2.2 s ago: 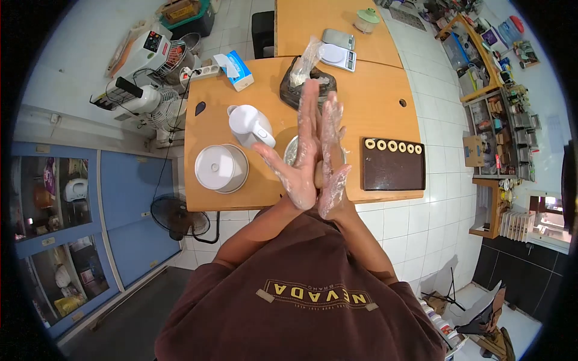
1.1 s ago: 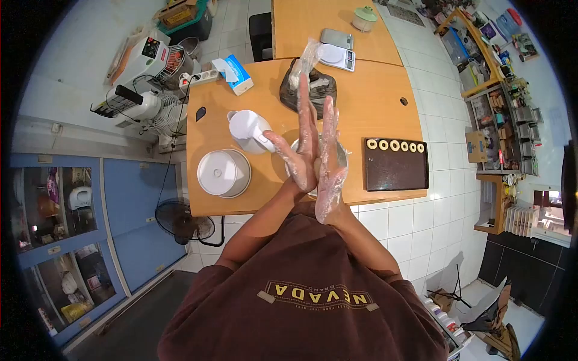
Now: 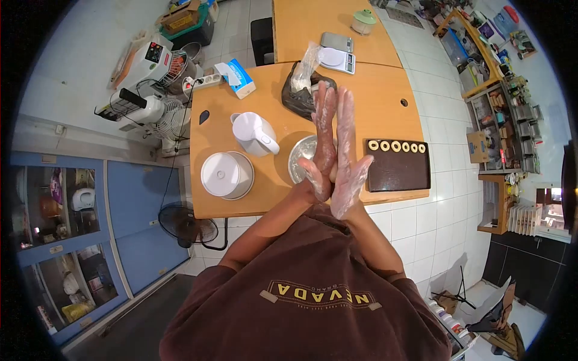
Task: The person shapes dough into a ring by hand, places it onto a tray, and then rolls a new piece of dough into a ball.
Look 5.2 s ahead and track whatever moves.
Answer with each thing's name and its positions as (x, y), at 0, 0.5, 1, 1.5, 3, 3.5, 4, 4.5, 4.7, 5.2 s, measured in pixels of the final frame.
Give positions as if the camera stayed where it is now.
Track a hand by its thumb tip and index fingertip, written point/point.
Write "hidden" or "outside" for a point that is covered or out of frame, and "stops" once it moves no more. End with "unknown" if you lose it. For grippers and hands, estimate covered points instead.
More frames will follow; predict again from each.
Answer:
small piece of pale dough: (334, 171) (319, 171) (311, 163) (304, 158) (388, 134) (382, 139) (387, 148) (376, 163) (368, 163) (359, 158)
left hand: (313, 165)/(324, 92) (241, 137)/(299, 84) (279, 174)/(328, 102) (265, 115)/(312, 95) (359, 147)/(355, 132) (378, 145)/(371, 127) (358, 135)/(377, 130) (339, 129)/(373, 110) (339, 127)/(375, 107) (329, 128)/(365, 108)
right hand: (353, 177)/(345, 98) (340, 185)/(329, 109) (352, 164)/(344, 93) (334, 145)/(336, 102) (399, 137)/(387, 122) (383, 151)/(386, 132) (388, 160)/(394, 140) (378, 166)/(390, 123) (363, 169)/(367, 136) (354, 162)/(371, 129)

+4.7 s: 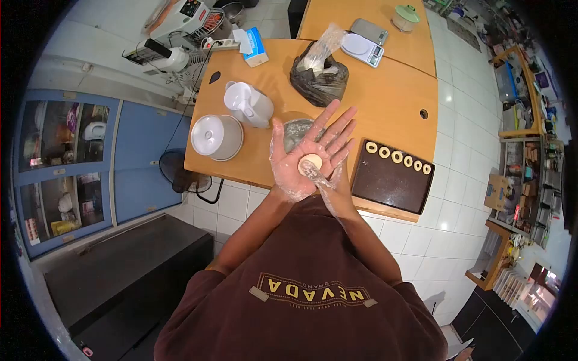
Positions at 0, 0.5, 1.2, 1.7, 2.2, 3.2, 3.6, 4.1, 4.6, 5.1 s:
small piece of pale dough: (310, 164) (308, 156) (306, 161) (309, 159) (314, 162) (309, 155) (304, 154) (306, 153) (315, 157) (325, 159)
left hand: (270, 117)/(335, 102) (271, 115)/(330, 102) (269, 119)/(328, 104) (266, 121)/(326, 103) (274, 118)/(340, 106) (276, 115)/(327, 104) (278, 115)/(326, 103) (276, 111)/(329, 99) (284, 119)/(331, 113) (296, 129)/(333, 118)
right hand: (307, 169)/(332, 134) (304, 158)/(344, 128) (312, 152)/(342, 128) (301, 166)/(338, 131) (308, 162)/(348, 131) (312, 174)/(318, 151) (314, 180)/(309, 162) (311, 186)/(306, 166) (317, 174)/(323, 156) (330, 167)/(337, 154)

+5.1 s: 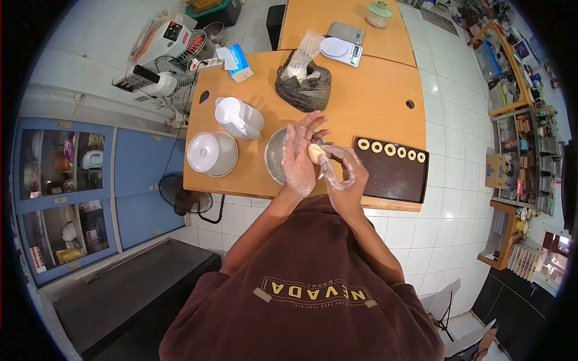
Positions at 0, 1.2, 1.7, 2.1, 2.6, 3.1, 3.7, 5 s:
small piece of pale dough: (316, 153) (323, 149) (329, 151) (325, 152) (324, 160) (322, 156) (322, 154) (318, 150)
left hand: (284, 128)/(318, 114) (319, 159)/(316, 140) (324, 164)/(328, 144) (321, 157)/(324, 140) (317, 161)/(322, 150) (313, 154)/(321, 145) (316, 153)/(323, 147) (310, 150)/(316, 143)
right hand: (322, 161)/(326, 147) (338, 155)/(343, 137) (342, 156)/(344, 146) (344, 153)/(343, 142) (339, 159)/(336, 145) (336, 161)/(336, 146) (335, 166)/(336, 149) (329, 169)/(335, 147)

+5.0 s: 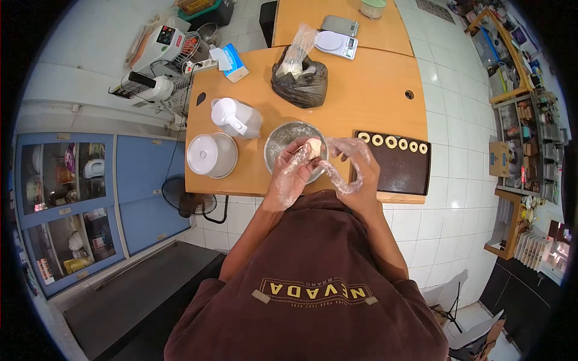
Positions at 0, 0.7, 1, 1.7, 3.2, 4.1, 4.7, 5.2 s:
left hand: (304, 148)/(311, 140) (309, 152)/(315, 142) (305, 157)/(313, 145) (308, 160)/(319, 148) (313, 156)/(317, 143) (312, 157)/(316, 144) (312, 158)/(315, 146) (308, 152)/(315, 140)
right hand: (325, 167)/(329, 145) (328, 163)/(331, 153) (326, 169)/(328, 151) (330, 179)/(328, 167) (334, 166)/(336, 155) (333, 167)/(335, 154) (333, 167)/(334, 152) (332, 163)/(334, 147)

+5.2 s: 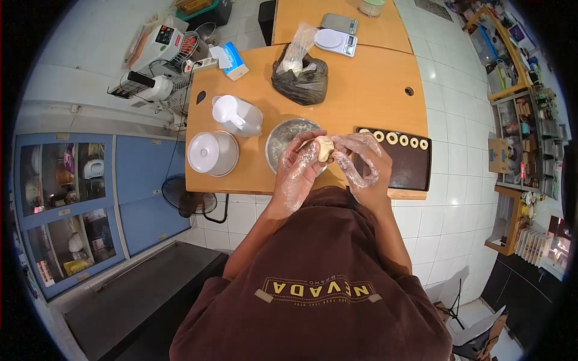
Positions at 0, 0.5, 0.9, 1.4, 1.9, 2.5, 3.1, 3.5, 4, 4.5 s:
small piece of pale dough: (324, 148) (326, 154) (324, 146) (320, 148) (320, 152) (321, 159) (321, 162) (321, 162) (317, 159) (315, 162)
left hand: (314, 146)/(320, 134) (319, 154)/(324, 142) (321, 156)/(318, 137) (321, 161)/(311, 140) (321, 163)/(314, 143) (310, 161)/(317, 143) (310, 165)/(316, 145) (316, 171)/(314, 147) (318, 174)/(310, 151) (315, 175)/(306, 153)
right hand: (339, 156)/(340, 140) (340, 158)/(339, 145) (338, 155)/(341, 142) (338, 157)/(339, 144) (336, 158)/(339, 142) (333, 165)/(336, 148) (340, 166)/(340, 149) (335, 167)/(339, 150) (334, 170)/(338, 153) (330, 171)/(335, 157)

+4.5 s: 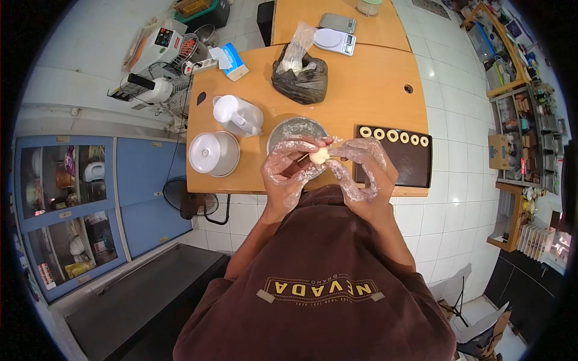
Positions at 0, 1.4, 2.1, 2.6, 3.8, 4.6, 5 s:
small piece of pale dough: (319, 156) (317, 159) (322, 160) (322, 161) (322, 160) (334, 159) (340, 163)
left hand: (319, 169)/(310, 147) (320, 174)/(311, 150) (321, 171)/(317, 147) (321, 168)/(319, 145) (309, 150)/(318, 141) (321, 151)/(330, 143) (329, 151)/(339, 147)
right hand: (334, 165)/(338, 150) (330, 171)/(336, 155) (337, 169)/(341, 155) (340, 169)/(339, 153) (344, 169)/(342, 148) (350, 168)/(353, 146) (357, 167)/(358, 149)

